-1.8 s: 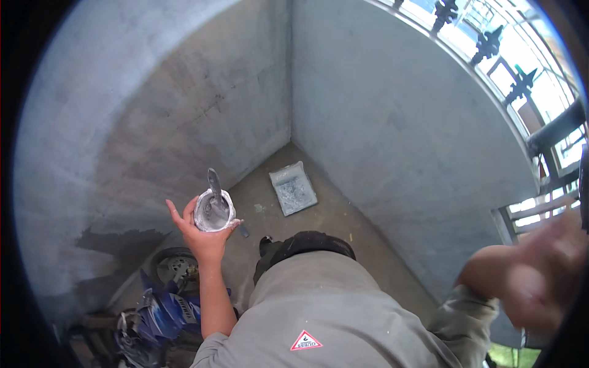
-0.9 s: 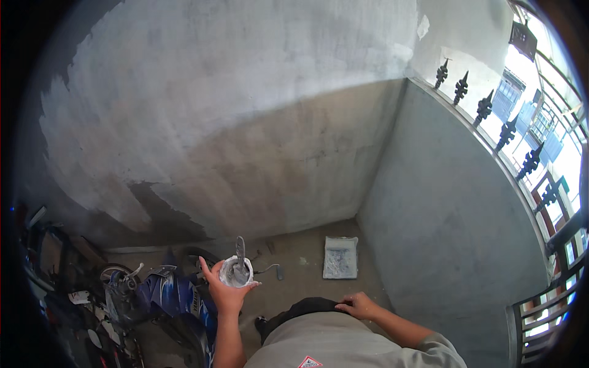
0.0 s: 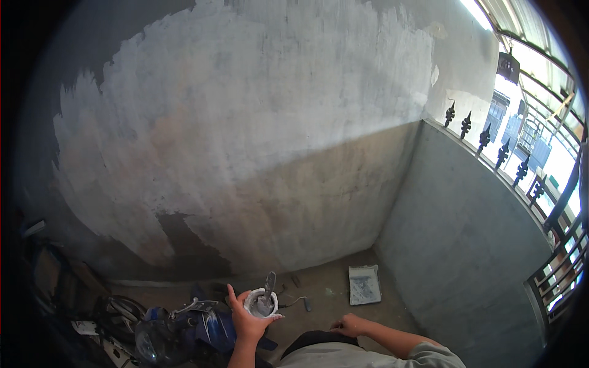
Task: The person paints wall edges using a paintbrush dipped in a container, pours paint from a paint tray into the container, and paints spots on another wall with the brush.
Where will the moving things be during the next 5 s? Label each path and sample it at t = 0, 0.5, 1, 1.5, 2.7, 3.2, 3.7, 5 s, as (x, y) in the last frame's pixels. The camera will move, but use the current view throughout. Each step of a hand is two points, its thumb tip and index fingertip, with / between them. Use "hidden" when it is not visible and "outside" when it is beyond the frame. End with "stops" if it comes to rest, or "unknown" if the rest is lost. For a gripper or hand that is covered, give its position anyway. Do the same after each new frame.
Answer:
small white plastic paint cup: (261, 304) (270, 301) (274, 303) (267, 302) (219, 307) (229, 302) (268, 284) (296, 236)
paint-stained paintbrush: (269, 289) (277, 287) (279, 291) (271, 298) (220, 300) (227, 296) (275, 274) (300, 229)
left hand: (281, 317)/(226, 284) (293, 313)/(235, 282) (295, 313)/(243, 290) (287, 311)/(240, 291) (234, 315)/(198, 296) (242, 312)/(209, 288) (281, 296)/(247, 268) (302, 250)/(282, 217)
right hand: (333, 332)/(330, 330) (377, 339)/(377, 338) (318, 299)/(318, 282) (274, 303)/(267, 296) (220, 301)/(221, 298) (226, 298)/(227, 293) (272, 277)/(273, 272) (298, 230)/(301, 226)

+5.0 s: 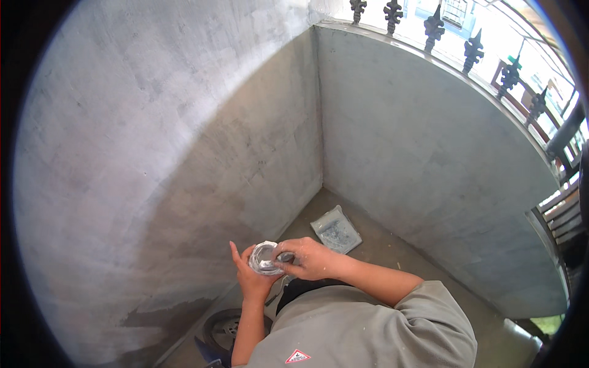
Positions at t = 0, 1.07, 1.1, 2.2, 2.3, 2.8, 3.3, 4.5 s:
small white plastic paint cup: (266, 259) (185, 282) (184, 282) (178, 283) stops
paint-stained paintbrush: (277, 259) (278, 176) (278, 176) (246, 200) (241, 211) (276, 170) (256, 168) (215, 188)
left hand: (287, 270)/(230, 244) (196, 289)/(153, 273) (194, 290)/(152, 274) (185, 291)/(145, 271) stops
right hand: (277, 263)/(275, 255) (284, 181)/(286, 181) (283, 180)/(285, 181) (251, 211)/(249, 204) (247, 222)/(244, 216) (274, 184)/(272, 178) (258, 189)/(255, 181) (225, 204)/(220, 196)

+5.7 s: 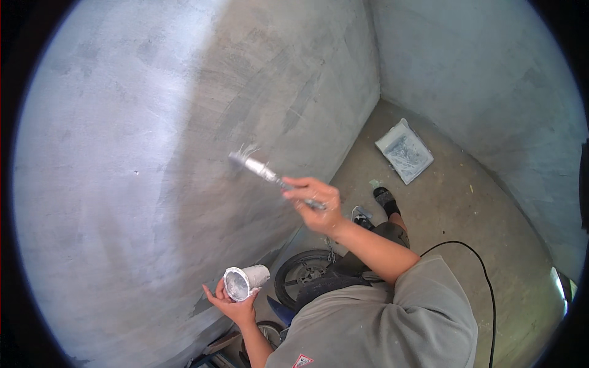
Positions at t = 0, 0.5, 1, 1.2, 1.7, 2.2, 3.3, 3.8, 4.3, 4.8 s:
small white plastic paint cup: (244, 281) (243, 279) (240, 278) (240, 278) (236, 277) (233, 276) (229, 269) (227, 268) (225, 265) (235, 253)
paint-stained paintbrush: (276, 179) (289, 162) (289, 152) (292, 154) (272, 176) (324, 81) (330, 101) (317, 94) (304, 89) (301, 202)
left hand: (258, 289)/(203, 284) (256, 288)/(203, 282) (253, 286)/(201, 281) (252, 286)/(200, 279) (249, 285)/(198, 278) (245, 285)/(194, 276) (241, 280)/(186, 269) (238, 279)/(186, 267) (235, 276)/(187, 262) (254, 264)/(202, 238)
right hand: (296, 196)/(287, 194) (296, 185)/(290, 182) (299, 177)/(293, 171) (299, 177)/(294, 172) (289, 191)/(282, 188) (325, 94)/(323, 90) (334, 111)/(332, 107) (320, 116)/(316, 114) (304, 115)/(301, 111) (318, 207)/(318, 201)

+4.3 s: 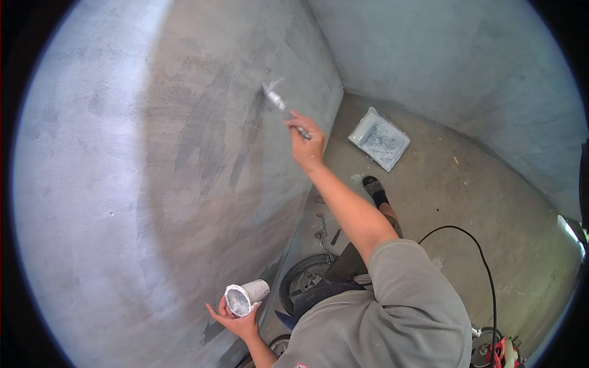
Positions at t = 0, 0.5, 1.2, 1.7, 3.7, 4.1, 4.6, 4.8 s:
small white plastic paint cup: (245, 296) (253, 283) outside (491, 354) hidden hidden hidden hidden
paint-stained paintbrush: (285, 109) (309, 222) hidden outside hidden hidden hidden hidden
left hand: (257, 305)/(206, 302) (273, 290)/(216, 276) outside/(460, 365) outside/(523, 313) unknown
right hand: (291, 135)/(287, 132) (326, 223)/(325, 218) unknown

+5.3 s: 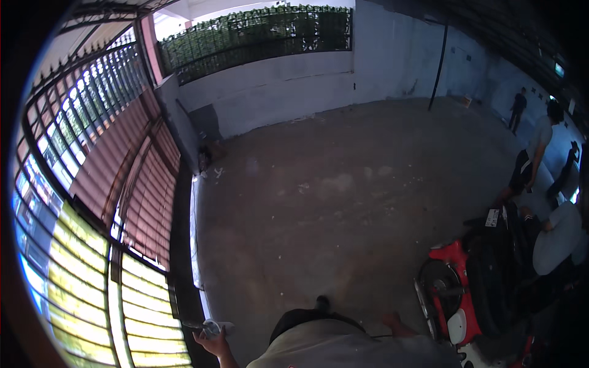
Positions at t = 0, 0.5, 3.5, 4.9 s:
small white plastic paint cup: (213, 329) (237, 286) (399, 90) (437, 94)
paint-stained paintbrush: (201, 328) (227, 280) (398, 87) (435, 92)
left hand: (223, 328)/(193, 331) (239, 278)/(229, 279) (400, 93)/(396, 84) (440, 96)/(433, 91)
right hand: (383, 318)/(384, 317) (355, 219)/(356, 227) (440, 51)/(442, 48) (477, 138)/(477, 140)

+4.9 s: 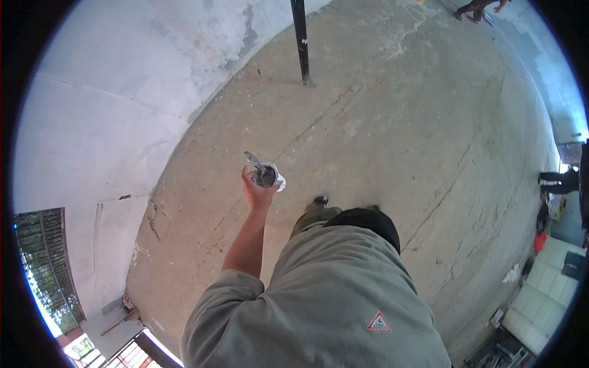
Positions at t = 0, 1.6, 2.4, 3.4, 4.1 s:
small white plastic paint cup: (269, 178) (331, 8) outside (226, 21) (221, 34)
paint-stained paintbrush: (258, 166) (325, 1) outside (221, 20) (218, 32)
left hand: (279, 184)/(246, 167) (345, 20)/outside (344, 1)/outside (242, 19)/(206, 24) (235, 33)/(205, 37)
right hand: (398, 280)/(398, 281) (418, 90)/(419, 93) (399, 29)/(397, 31) (322, 17)/(325, 20) (280, 15)/(281, 17)

